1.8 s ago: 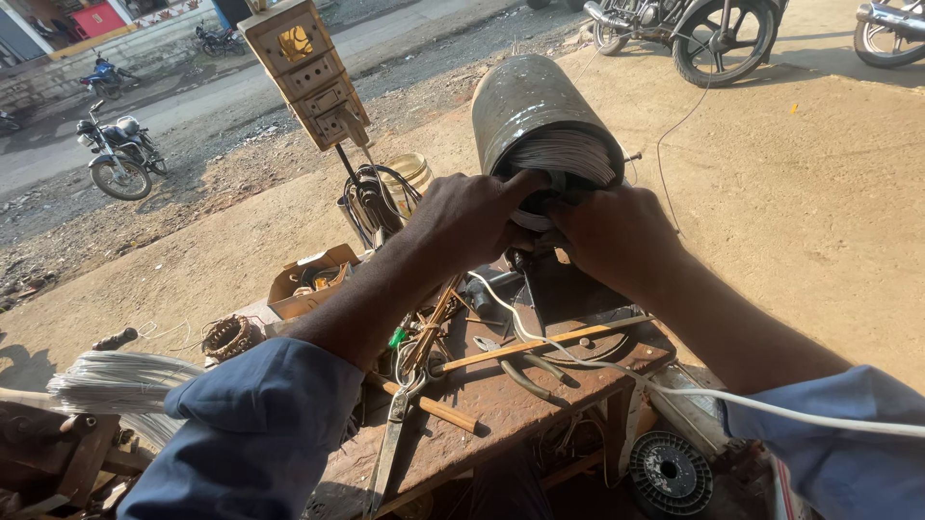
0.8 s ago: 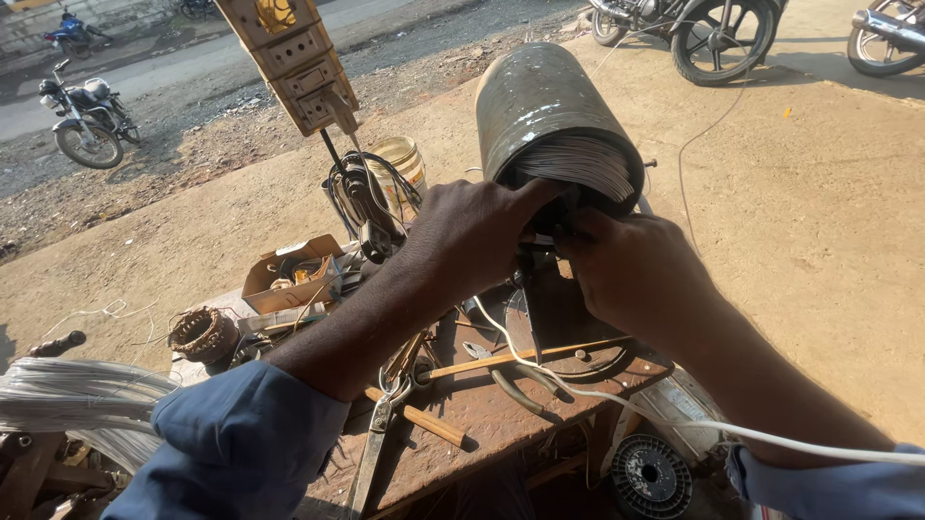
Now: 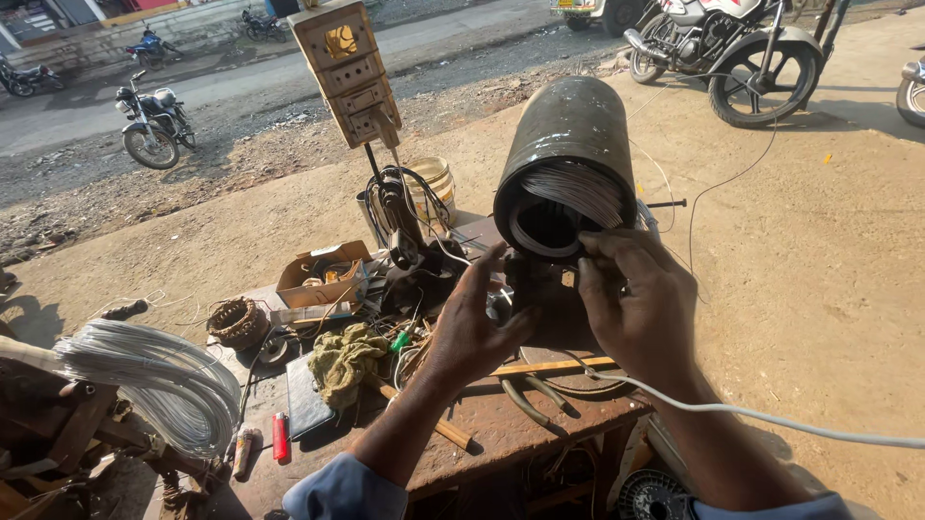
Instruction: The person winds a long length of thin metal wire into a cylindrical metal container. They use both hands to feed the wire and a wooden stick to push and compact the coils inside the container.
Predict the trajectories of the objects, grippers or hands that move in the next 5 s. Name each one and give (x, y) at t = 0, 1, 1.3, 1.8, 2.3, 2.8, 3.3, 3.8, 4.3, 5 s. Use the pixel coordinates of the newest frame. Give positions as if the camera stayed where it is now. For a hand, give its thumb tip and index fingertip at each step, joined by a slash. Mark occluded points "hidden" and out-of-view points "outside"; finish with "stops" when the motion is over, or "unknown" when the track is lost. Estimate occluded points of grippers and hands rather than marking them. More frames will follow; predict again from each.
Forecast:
cylindrical metal motor housing with wire windings: (567, 166) (500, 200) (500, 200) (537, 175) (582, 172) (578, 162) (587, 167) (589, 157) (582, 152) (582, 161)
dark metal swivel stand: (556, 311) (549, 252) (549, 252) (626, 293) (617, 317) (611, 301) (605, 311) (575, 305) (566, 310) (583, 310)
thin silver wire coil with loose end: hidden hidden (589, 200) (589, 200) (589, 200) (589, 200) (601, 236) (578, 242) (580, 241) (580, 255)
right hand: (589, 263)/(590, 245) (851, 433)/(835, 428) (757, 320)/(753, 281) (642, 375)/(635, 351) (586, 399)/(587, 369) (643, 251)/(633, 211) (636, 252)/(617, 223) (619, 265)/(598, 236) (602, 272)/(592, 228) (619, 268)/(610, 256)

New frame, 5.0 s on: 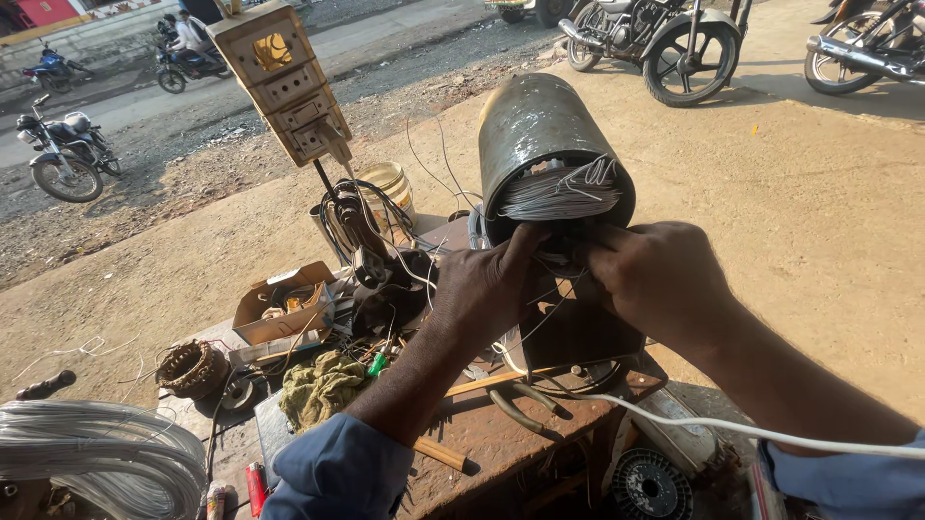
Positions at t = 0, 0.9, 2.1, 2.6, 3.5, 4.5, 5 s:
thin silver wire coil with loose end: (558, 257) (562, 244) (559, 245) (566, 242) (578, 240) (581, 236) (584, 231)
left hand: (534, 276)/(541, 225) (538, 248)/(534, 193) (550, 267)/(537, 245) (553, 269)/(541, 228) (549, 257)/(549, 229) (563, 268)/(563, 242) (567, 242)/(564, 205)
right hand: (600, 267)/(589, 255) (606, 228)/(609, 240) (607, 249)/(583, 229) (590, 269)/(585, 214) (587, 304)/(579, 276) (593, 268)/(606, 253) (583, 261)/(603, 230)

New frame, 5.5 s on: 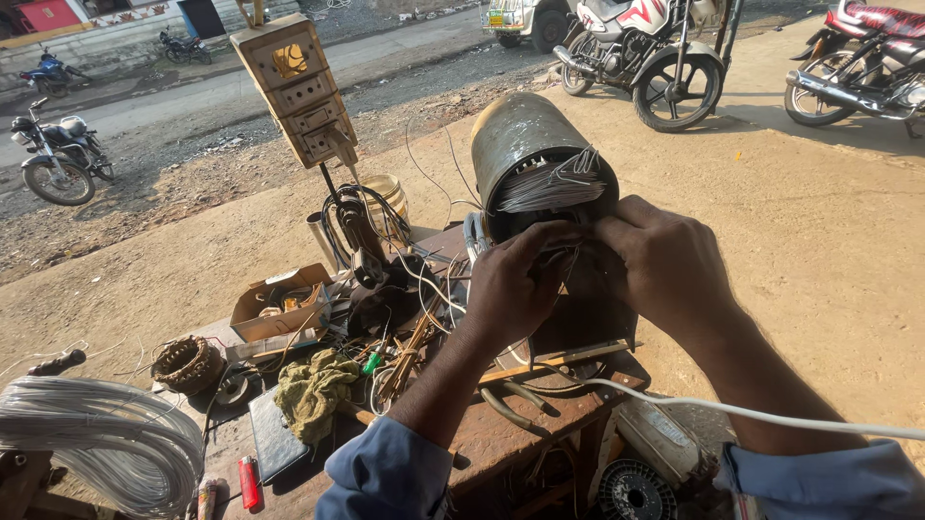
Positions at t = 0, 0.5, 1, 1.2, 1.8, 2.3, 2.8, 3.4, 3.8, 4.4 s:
left hand: (570, 258)/(572, 227) (560, 279)/(564, 261) (559, 275)/(559, 264) (558, 287)/(561, 268) (550, 278)/(547, 255) (562, 332)/(553, 306) (577, 298)/(581, 270) (554, 276)/(559, 277) (560, 278)/(568, 267) (573, 271)/(581, 251)
right hand: (593, 261)/(593, 230) (646, 266)/(645, 277) (608, 263)/(591, 246) (598, 262)/(591, 240) (750, 257)/(733, 262) (639, 273)/(633, 249) (597, 256)/(606, 240) (582, 310)/(577, 278) (585, 283)/(585, 276) (609, 277)/(612, 266)

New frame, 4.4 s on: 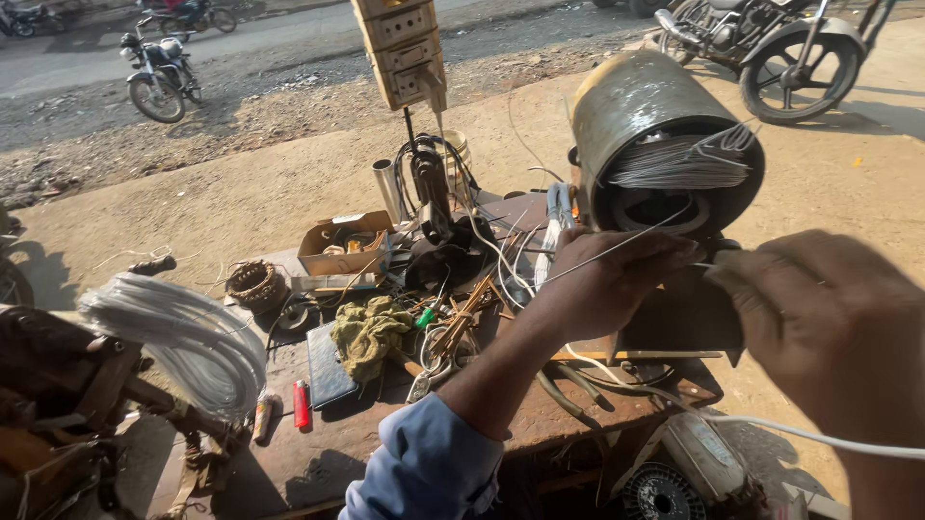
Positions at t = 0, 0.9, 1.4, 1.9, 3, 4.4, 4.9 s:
thin silver wire coil with loose end: (672, 231) (666, 229) (651, 231) (662, 243) (672, 251) (682, 255) (681, 275)
left hand: (675, 263)/(688, 243) (674, 281)/(678, 264) (667, 282)/(674, 260) (645, 274)/(657, 250) (609, 381)/(587, 318) (657, 309)/(662, 220) (667, 309)/(656, 254)
right hand: (722, 278)/(728, 266) (694, 256)/(707, 245) (672, 262)/(670, 219) (672, 270)/(675, 245) (669, 275)/(670, 252) (705, 276)/(680, 219) (710, 270)/(684, 253)

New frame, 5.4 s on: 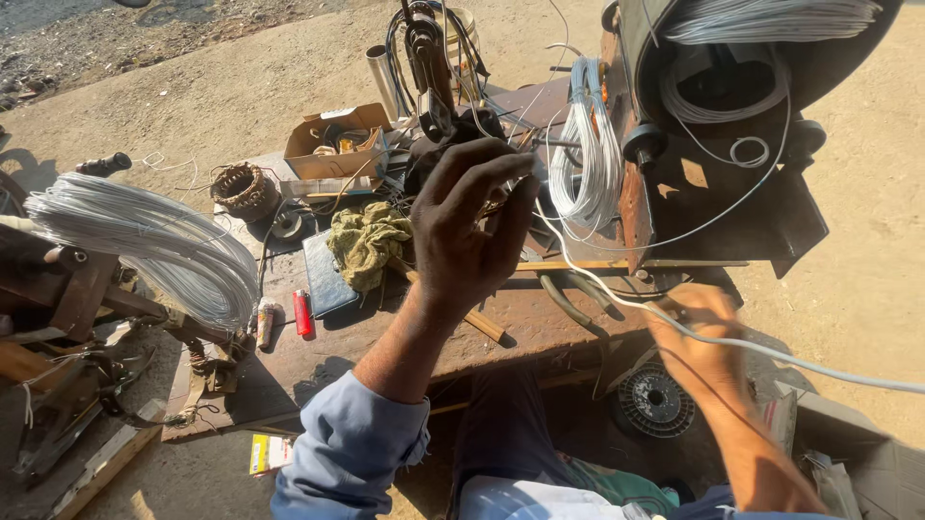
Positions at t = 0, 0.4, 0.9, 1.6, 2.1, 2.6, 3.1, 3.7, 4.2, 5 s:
metal pliers: (571, 296) (552, 282) (594, 354) (887, 332) (910, 91) (889, 93) (914, 124) (900, 219) (815, 386) (634, 377)
white insulation paper strip: hidden hidden hidden hidden hidden hidden (791, 87) (757, 126) (736, 224) (575, 316)
thin wooden stick: (593, 264) (593, 264) (569, 276) stops
left hand: (530, 173)/(529, 152) (495, 176)/(476, 153) (533, 290)/(528, 269) (518, 109)/(502, 72) (739, 125)/outside (745, 137)/outside (720, 124)/outside (726, 136)/outside (738, 134)/outside (517, 168)/(496, 130)
right hand: (660, 304)/(674, 304) (555, 310)/(570, 302) (611, 388)/(626, 396) (828, 361)/(830, 340) (911, 156)/outside (906, 154)/(915, 146) (919, 173)/outside (875, 299)/outside (842, 370)/(881, 346) (639, 413)/(646, 402)

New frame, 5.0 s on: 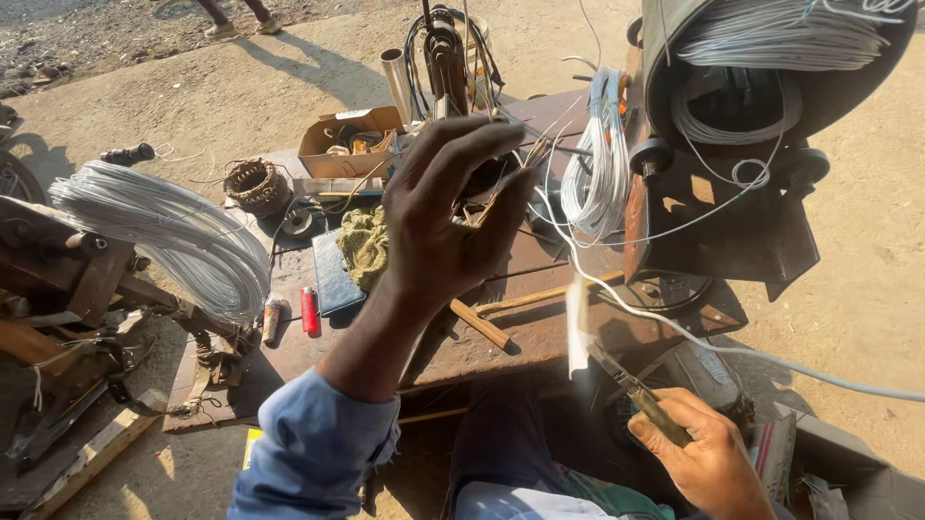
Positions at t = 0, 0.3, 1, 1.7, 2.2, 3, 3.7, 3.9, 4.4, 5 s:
metal pliers: (636, 390) (668, 418) (608, 349) (848, 180) (789, 141) (796, 146) (783, 149) (786, 159) (792, 234) (827, 286)
white insulation paper strip: (578, 326) (589, 353) (557, 299) (548, 281) stops
white insulation paper strip: hidden hidden hidden hidden hidden hidden hidden (699, 122) (686, 148) (684, 191)
left hand: (533, 176)/(516, 138) (519, 335)/(519, 310) (558, 317)/(556, 297) (583, 170)/(579, 118) (667, 154)/outside (692, 165)/outside (700, 174)/outside (702, 177)/outside (680, 216)/outside (706, 157)/(787, 59)
right hand: (639, 426)/(646, 416) (659, 445)/(662, 448) (599, 373)/(604, 378) (897, 253)/outside (783, 187)/(846, 174) (781, 180)/(842, 181) (777, 184)/(812, 175) (781, 209)/(829, 211) (794, 313)/(850, 289) (853, 363)/(871, 335)

